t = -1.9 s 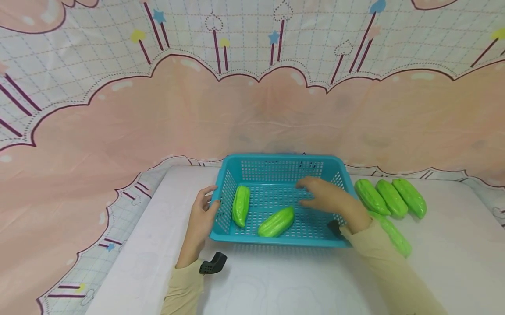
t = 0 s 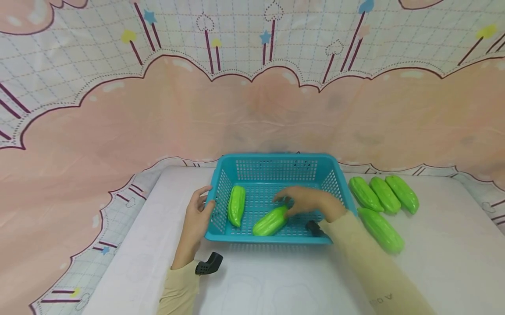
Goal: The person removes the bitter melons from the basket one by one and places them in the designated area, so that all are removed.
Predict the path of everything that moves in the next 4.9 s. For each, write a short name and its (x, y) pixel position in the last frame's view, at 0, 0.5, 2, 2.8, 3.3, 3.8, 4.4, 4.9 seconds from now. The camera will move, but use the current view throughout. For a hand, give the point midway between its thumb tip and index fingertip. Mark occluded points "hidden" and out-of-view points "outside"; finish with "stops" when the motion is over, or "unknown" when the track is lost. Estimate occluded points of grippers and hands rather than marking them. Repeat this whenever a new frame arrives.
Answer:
green bitter melon: (271, 221) (268, 223) (268, 220) (280, 212) (288, 209) (300, 205) (314, 204) (324, 201)
right hand: (273, 210) (268, 218) (270, 216) (283, 208) (292, 206) (304, 203) (319, 203) (330, 201)

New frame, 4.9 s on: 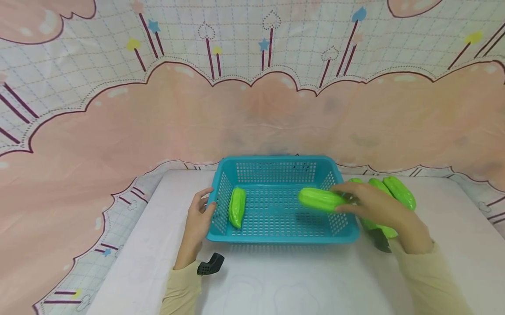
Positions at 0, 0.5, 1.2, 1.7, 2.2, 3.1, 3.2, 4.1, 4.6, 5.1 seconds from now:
green bitter melon: (322, 200) (333, 197) (345, 195) (361, 196) (371, 199) (392, 212) (394, 213) (406, 223) (406, 231) (406, 232)
right hand: (328, 201) (339, 200) (352, 198) (367, 201) (378, 207) (399, 218) (401, 220) (412, 228) (413, 237) (412, 238)

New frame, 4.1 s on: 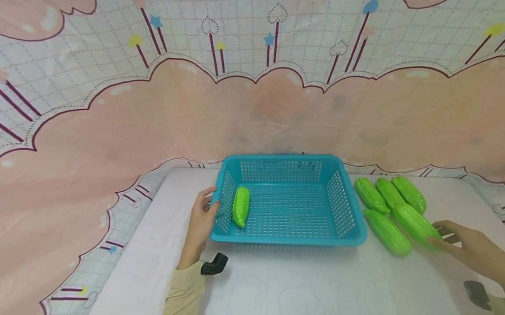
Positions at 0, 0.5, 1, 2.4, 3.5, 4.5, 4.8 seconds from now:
green bitter melon: (418, 227) (418, 235) (418, 236) (421, 240) stops
right hand: (423, 231) (424, 240) (422, 241) (404, 207) (357, 192) (327, 190) (321, 188)

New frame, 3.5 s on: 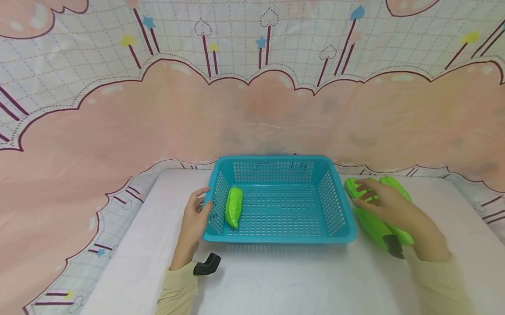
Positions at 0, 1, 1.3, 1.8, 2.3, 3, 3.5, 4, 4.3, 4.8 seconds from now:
right hand: (347, 191) (318, 189) (313, 187) (298, 187) (287, 185) (272, 186) (263, 185) (252, 188) (248, 189) (240, 191)

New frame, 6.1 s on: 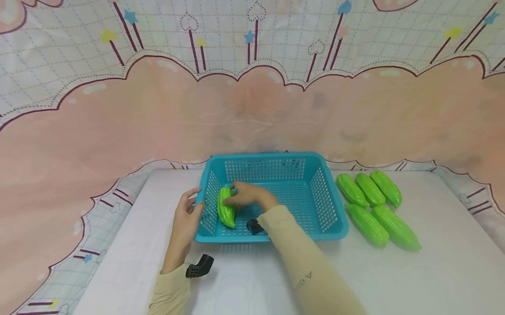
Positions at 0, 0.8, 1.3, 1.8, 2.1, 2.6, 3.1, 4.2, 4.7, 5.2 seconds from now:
green bitter melon: (226, 207) (227, 207) (226, 206) (231, 203) (235, 201) (242, 197) (254, 195) (276, 191) (286, 190) (297, 189)
right hand: (221, 195) (220, 196) (219, 194) (223, 190) (227, 189) (235, 185) (246, 185) (268, 180) (280, 177) (290, 176)

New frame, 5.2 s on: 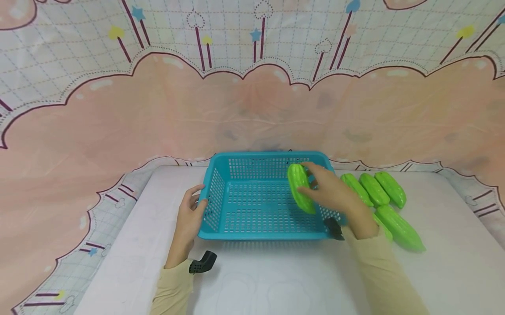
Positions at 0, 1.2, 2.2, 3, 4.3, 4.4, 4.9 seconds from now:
green bitter melon: (301, 188) (328, 181) (354, 184) (373, 192) (406, 203) (408, 205) (414, 213)
right hand: (294, 175) (320, 169) (342, 171) (361, 180) (395, 193) (397, 195) (403, 203)

